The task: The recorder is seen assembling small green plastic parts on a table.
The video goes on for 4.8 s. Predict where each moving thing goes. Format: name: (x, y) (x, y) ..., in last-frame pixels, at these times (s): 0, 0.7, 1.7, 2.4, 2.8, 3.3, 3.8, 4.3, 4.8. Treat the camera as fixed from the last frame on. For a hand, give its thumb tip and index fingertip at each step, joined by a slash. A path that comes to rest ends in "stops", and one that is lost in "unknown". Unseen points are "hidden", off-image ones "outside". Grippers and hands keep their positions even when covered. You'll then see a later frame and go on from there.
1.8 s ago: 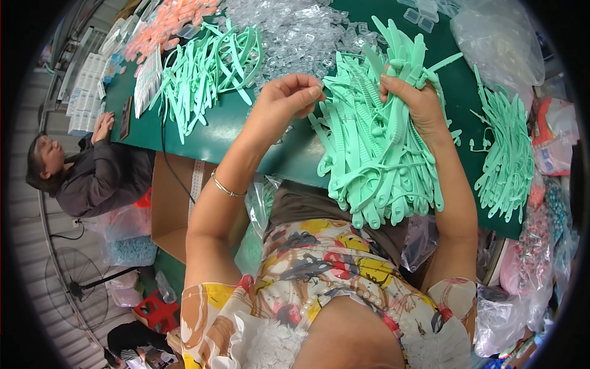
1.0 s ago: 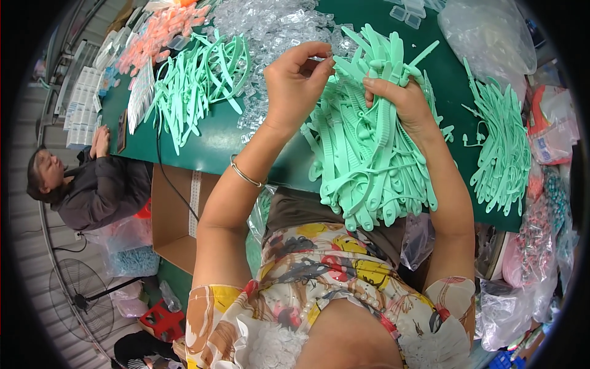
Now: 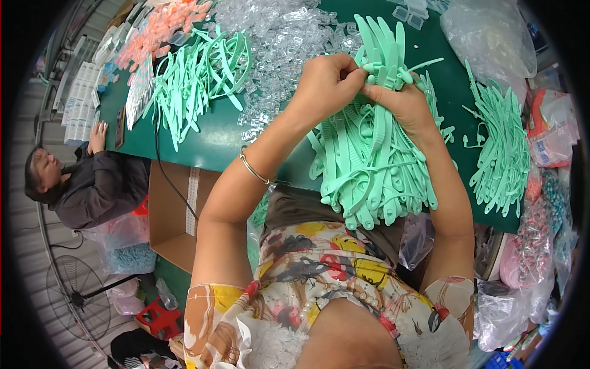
small clear plastic buckle: hidden hidden hidden (293, 101) (317, 84) (354, 74) (353, 75) (362, 79) (352, 74)
left hand: (361, 73)/(351, 80) (327, 52)/(327, 63) (288, 106)/(289, 98) (296, 107)/(286, 103) (311, 84)/(312, 83) (349, 72)/(352, 73) (348, 76)/(350, 75) (361, 81)/(356, 89) (349, 70)/(351, 82)
right hand: (367, 87)/(363, 77) (376, 79)/(371, 65) (374, 82)/(371, 66) (372, 82)/(369, 66) (367, 86)/(364, 71) (364, 84)/(365, 72) (365, 86)/(367, 76) (366, 86)/(367, 74) (362, 93)/(362, 81)

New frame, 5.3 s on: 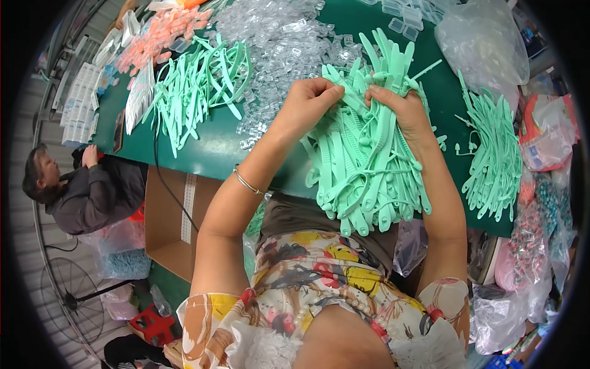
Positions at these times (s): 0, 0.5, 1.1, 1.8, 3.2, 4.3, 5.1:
small clear plastic buckle: hidden hidden hidden (289, 127) (356, 102) (352, 77) (356, 75)
left hand: (341, 90)/(339, 100) (320, 106)/(319, 104) (275, 135)/(276, 124) (287, 132)/(290, 122) (351, 118)/(356, 108) (350, 81)/(348, 71) (351, 78)/(353, 81)
right hand: (372, 88)/(371, 79) (370, 91)/(366, 78) (371, 90)/(371, 80) (370, 93)/(368, 80) (370, 92)/(368, 79) (366, 95)/(362, 78) (365, 96)/(359, 78)

